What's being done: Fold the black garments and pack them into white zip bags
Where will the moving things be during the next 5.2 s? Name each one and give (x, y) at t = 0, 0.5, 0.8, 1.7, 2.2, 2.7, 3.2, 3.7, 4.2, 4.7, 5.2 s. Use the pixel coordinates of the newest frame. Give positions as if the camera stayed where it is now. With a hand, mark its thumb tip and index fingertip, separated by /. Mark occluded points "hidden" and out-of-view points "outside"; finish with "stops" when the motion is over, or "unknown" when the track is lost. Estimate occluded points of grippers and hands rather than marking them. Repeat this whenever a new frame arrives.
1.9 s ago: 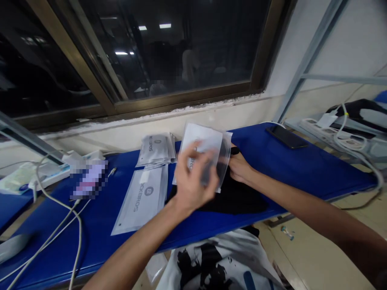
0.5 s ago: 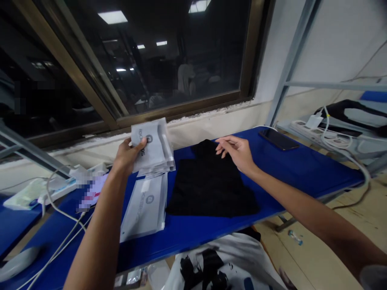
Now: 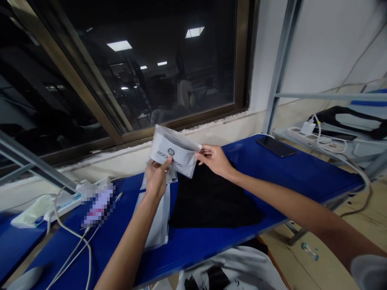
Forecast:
white ROCKBROS zip bag: (175, 151) (199, 164) (204, 165) (152, 173) (157, 167) stops
black garment: (212, 197) (212, 197) (212, 197) (212, 197) (210, 194) (209, 187) (210, 195) (217, 184) (222, 186) (222, 196) (223, 193)
left hand: (169, 155)/(158, 151) (204, 148)/(204, 150) (191, 150)/(191, 150) (167, 159)/(164, 158) (168, 154)/(161, 152) (200, 158)/(200, 149) (197, 169)/(199, 166) (195, 178)/(205, 169) (192, 193)/(206, 179) (199, 188)/(199, 186) (203, 188)/(203, 187)
right hand: (195, 154)/(195, 155) (204, 153)/(202, 155) (226, 133)/(227, 134) (164, 169)/(163, 168) (214, 158)/(213, 153) (210, 146)/(209, 144) (224, 164)/(219, 161) (234, 168)/(231, 172) (254, 190)/(236, 189) (241, 180)/(242, 181) (243, 177)/(245, 181)

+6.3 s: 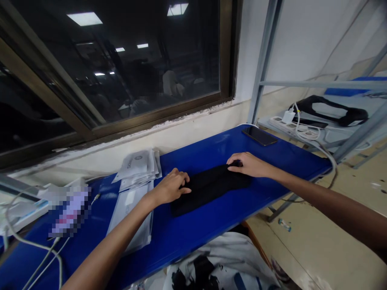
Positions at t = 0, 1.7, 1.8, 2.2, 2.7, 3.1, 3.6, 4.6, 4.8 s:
white ROCKBROS zip bag: (130, 213) (130, 213) (130, 213) (130, 213) (130, 213) (130, 213) (130, 213) (159, 179) (160, 179)
black garment: (209, 187) (210, 175) (206, 176) (199, 176) (186, 170) (186, 176) (194, 194) (197, 160) (193, 164)
left hand: (190, 187)/(189, 183) (194, 179)/(202, 178) (195, 189)/(203, 185) (198, 195)/(195, 194) (180, 174)/(182, 167) (174, 171)/(176, 158) (176, 176)/(178, 172) (183, 182)/(183, 158) (186, 188)/(183, 159)
right hand: (229, 168)/(229, 169) (234, 194)/(222, 200) (228, 190)/(218, 197) (184, 172)/(179, 172) (180, 165)/(175, 158) (184, 162)/(187, 157) (188, 196)/(191, 188) (195, 161)/(193, 156) (193, 165)/(191, 161)

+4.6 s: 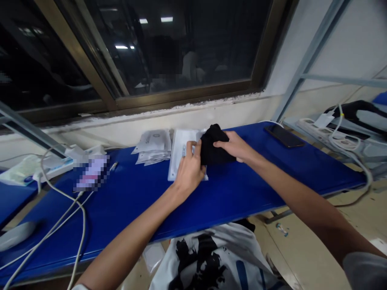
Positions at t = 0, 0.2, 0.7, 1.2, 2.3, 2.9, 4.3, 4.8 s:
white ROCKBROS zip bag: (184, 153) (184, 154) (189, 148) (205, 151) (195, 147) (182, 137) (162, 133) (153, 147)
black garment: (215, 146) (211, 149) (204, 152) (224, 137) hidden hidden hidden hidden
left hand: (198, 165)/(202, 140) (200, 171)/(201, 141) (193, 171)/(200, 142) (194, 155)/(193, 138) (203, 152)/(195, 146) (169, 132)/(161, 131) (161, 88)/(156, 80) unknown
right hand: (213, 145)/(212, 141) (211, 150)/(209, 145) (205, 151)/(196, 140) (211, 146)/(206, 130) (209, 149)/(204, 134) (209, 140)/(210, 131) (167, 129)/(168, 115) (155, 137)/(165, 134)

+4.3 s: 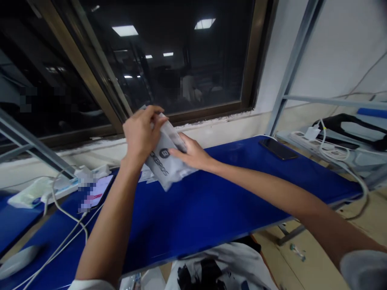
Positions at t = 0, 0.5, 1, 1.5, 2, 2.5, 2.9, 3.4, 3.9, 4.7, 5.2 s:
white ROCKBROS zip bag: (164, 153) (156, 164) (156, 150) (169, 161) (173, 159) (175, 155) (169, 152) (168, 151) (168, 150) (168, 150) (182, 155)
stack of packed white zip bags: (147, 175) (157, 171) (158, 157) (169, 165) (173, 164) (174, 166) (170, 162) stops
right hand: (169, 149)/(169, 137) (158, 155)/(167, 151) unknown

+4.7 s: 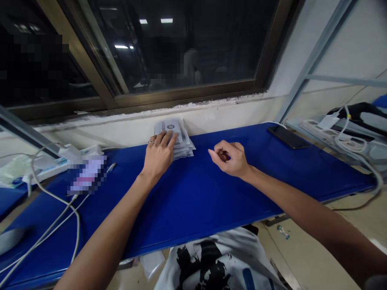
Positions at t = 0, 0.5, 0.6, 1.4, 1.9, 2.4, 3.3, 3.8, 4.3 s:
white ROCKBROS zip bag: (169, 130) (187, 137) (203, 139) (212, 155) (238, 180) (225, 196) (187, 159) (202, 181) (178, 200)
black garment: hidden hidden hidden hidden hidden hidden hidden (215, 169) (231, 124)
left hand: (173, 148)/(181, 133) (184, 149)/(194, 138) (195, 156)/(205, 143) (196, 150)/(200, 152) (197, 149)/(194, 136) (208, 158)/(204, 160) (160, 129)/(160, 140) (189, 145)/(190, 151) (188, 160)/(188, 155)
right hand: (210, 151)/(219, 156) (205, 154)/(199, 140) (210, 151)/(203, 144) (210, 149)/(206, 145) (223, 145)/(216, 150) (208, 152)/(208, 152) (218, 158)/(221, 161) (204, 181)/(202, 172) (251, 102)/(250, 111)

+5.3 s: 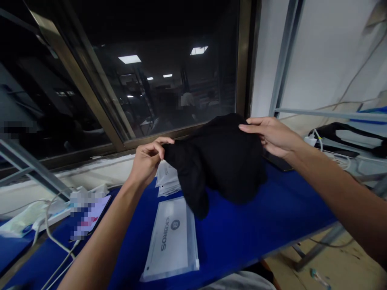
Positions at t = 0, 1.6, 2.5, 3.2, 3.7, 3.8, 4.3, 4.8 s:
white ROCKBROS zip bag: (166, 170) (172, 170) (187, 187) (179, 193) (182, 200) (185, 197) (181, 193) (158, 231)
black garment: (219, 161) (227, 223) stops
left hand: (169, 154)/(161, 160) (176, 172)/(175, 164) (176, 160)/(176, 167) (162, 159)/(162, 168) (166, 163)/(167, 171) (168, 162)/(169, 170) (172, 160)/(172, 167) (168, 179)/(170, 179)
right hand: (237, 129)/(242, 131) (246, 147)/(244, 149) (171, 156)/(178, 162) (192, 182)/(185, 175) (193, 186)/(184, 192) (193, 188)/(188, 189) (182, 195)/(184, 183) unknown

